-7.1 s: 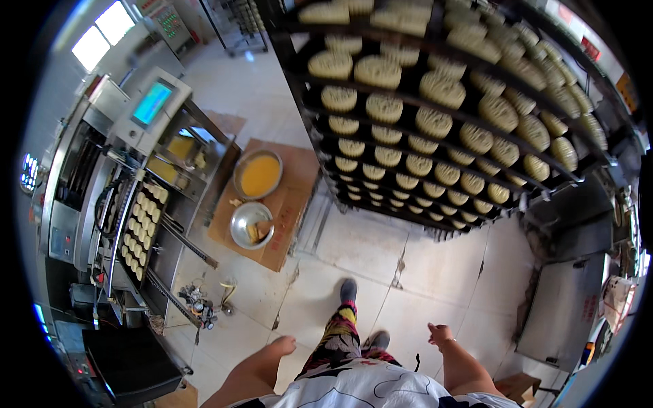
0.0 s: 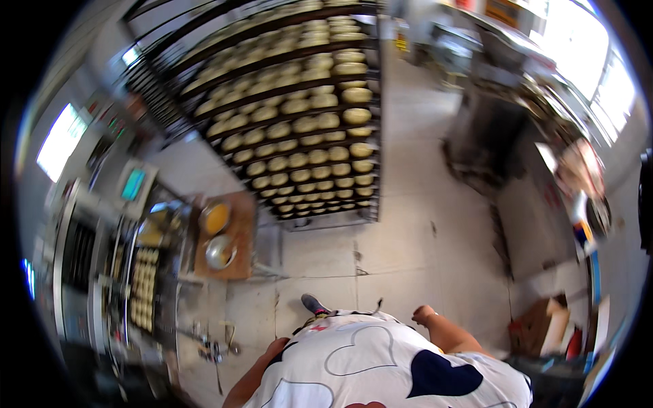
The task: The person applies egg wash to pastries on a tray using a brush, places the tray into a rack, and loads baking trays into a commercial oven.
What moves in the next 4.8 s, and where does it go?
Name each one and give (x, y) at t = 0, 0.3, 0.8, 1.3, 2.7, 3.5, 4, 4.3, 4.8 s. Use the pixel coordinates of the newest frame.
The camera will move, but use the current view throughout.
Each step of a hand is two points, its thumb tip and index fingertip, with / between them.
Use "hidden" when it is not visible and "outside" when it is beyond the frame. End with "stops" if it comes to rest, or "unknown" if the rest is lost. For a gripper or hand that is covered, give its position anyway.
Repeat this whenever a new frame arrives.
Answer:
black baking tray of mooncakes: (144, 288) (144, 288) (144, 288) (144, 288) (198, 309) (212, 310) stops
wooden-handled pastry brush: (225, 254) (225, 254) (225, 254) (225, 254) (228, 242) (231, 240) stops
right hand: (413, 318)/(415, 315) (402, 301)/(403, 296) (340, 285)/(340, 282) (277, 261)/(277, 256) (250, 232)/(250, 228) (252, 235)/(251, 231) stops

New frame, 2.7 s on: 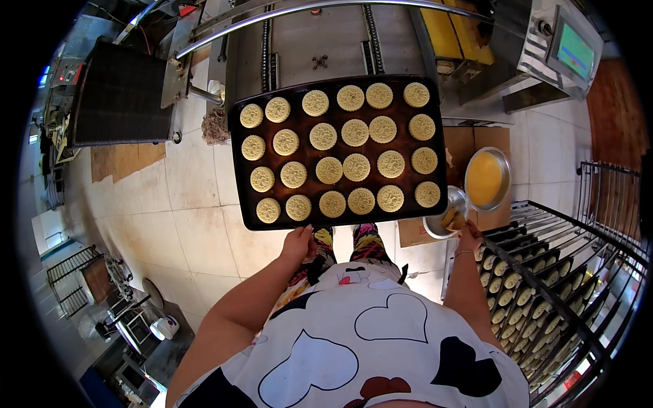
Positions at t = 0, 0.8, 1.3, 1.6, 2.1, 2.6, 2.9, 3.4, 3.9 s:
left hand: (314, 227)/(311, 232) (314, 180)/(309, 158) (336, 179)/(330, 157) (358, 165)/(349, 137) (393, 140)/(387, 113) (391, 108)/(374, 80) (388, 104)/(373, 77) (395, 155)/(392, 131) (396, 214)/(392, 184)
right hand: (464, 225)/(468, 222) (460, 220)/(464, 216) (460, 221)/(465, 219) (459, 221)/(464, 218) (457, 226)/(462, 221) (456, 228)/(461, 222) (456, 228)/(461, 221) (452, 225)/(459, 219) (451, 224)/(456, 219)

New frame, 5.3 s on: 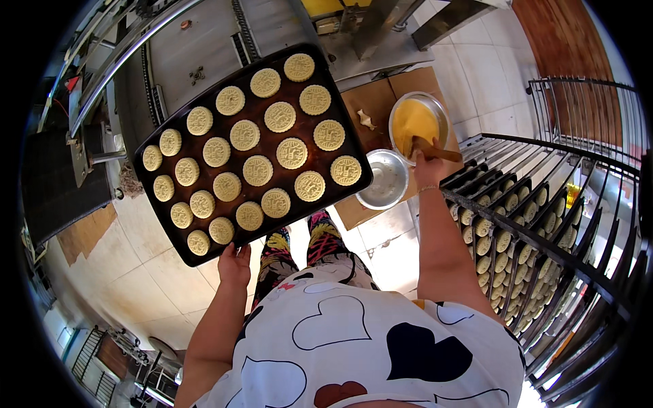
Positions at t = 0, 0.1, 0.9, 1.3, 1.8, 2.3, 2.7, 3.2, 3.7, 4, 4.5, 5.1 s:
black baking tray of mooncakes: (253, 153) (255, 153) (252, 167) stops
wooden-handled pastry brush: (432, 151) (427, 156) (242, 106) (213, 122) (308, 80) (265, 135) (257, 147) (314, 108) (445, 138) (435, 141) (425, 157) (266, 198)
left hand: (233, 246)/(234, 242) (234, 245)/(234, 240) (231, 290)/(231, 290) (225, 291)/(225, 288) (226, 295)/(225, 293) (226, 287)/(224, 283) (229, 284)/(226, 280) (242, 284)/(236, 278) (261, 281)/(255, 274) (271, 279)/(266, 270) (266, 282)/(260, 273) (241, 295)/(236, 288)
right hand: (421, 152)/(431, 140) (416, 160)/(426, 143) (230, 115)/(241, 94) (202, 132)/(209, 112) (291, 88)/(305, 89) (254, 145)/(262, 142) (244, 160)/(255, 154) (301, 120)/(308, 101) (435, 135)/(444, 127) (428, 147)/(434, 141) (412, 158)/(421, 146) (250, 210)/(260, 178)

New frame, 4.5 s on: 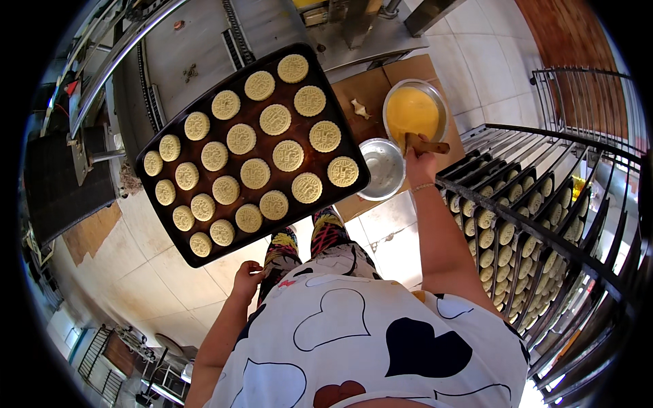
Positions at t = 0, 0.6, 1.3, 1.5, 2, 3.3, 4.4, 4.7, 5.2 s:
wooden-handled pastry brush: (423, 146) (257, 190) (205, 205) (268, 161) (221, 244) (201, 244) (182, 170) (214, 201) (324, 112)
left hand: (265, 275)/(259, 266) (241, 289)/(236, 282) (229, 298)/(223, 291) (229, 297)/(224, 289) (223, 293)/(218, 286) (237, 302)/(231, 296) (240, 303)/(235, 298) (242, 298)/(237, 292) (249, 285)/(242, 277)
right hand: (410, 147)/(420, 134) (244, 202)/(254, 170) (205, 213)/(207, 190) (258, 171)/(268, 155) (216, 253)/(216, 234) (204, 255)/(197, 243) (182, 180)/(195, 172) (213, 209)/(207, 205) (317, 121)/(317, 112)

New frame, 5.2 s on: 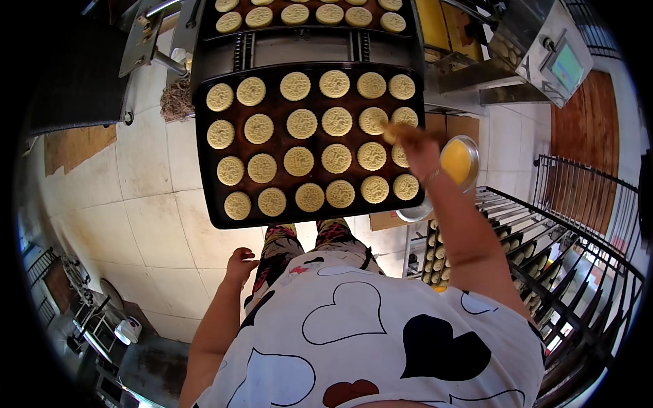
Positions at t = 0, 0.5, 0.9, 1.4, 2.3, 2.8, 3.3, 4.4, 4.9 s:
black baking tray of mooncakes: (311, 143) (311, 143) (311, 143) (311, 143) (316, 139) (323, 196) (370, 287) (424, 236) hidden
wooden-handled pastry brush: (410, 135) (425, 84) (441, 177) (452, 204) hidden hidden (418, 181) stops
left hand: (258, 264)/(251, 253) (273, 266)/(264, 254) (280, 264)/(272, 252) (268, 260)/(261, 249) (195, 181)/(213, 180) (186, 217)/(201, 209) (317, 259)/(317, 258) (411, 206)/(406, 199) (424, 230)/(428, 218)
right hand: (401, 139)/(402, 132) (424, 89)/(425, 86) (428, 177)/(424, 166) (447, 201)/(454, 193) (432, 168)/(412, 173) (416, 249)/(396, 246) (384, 336)/(371, 329) (404, 278)/(404, 272) (421, 329)/(422, 327)

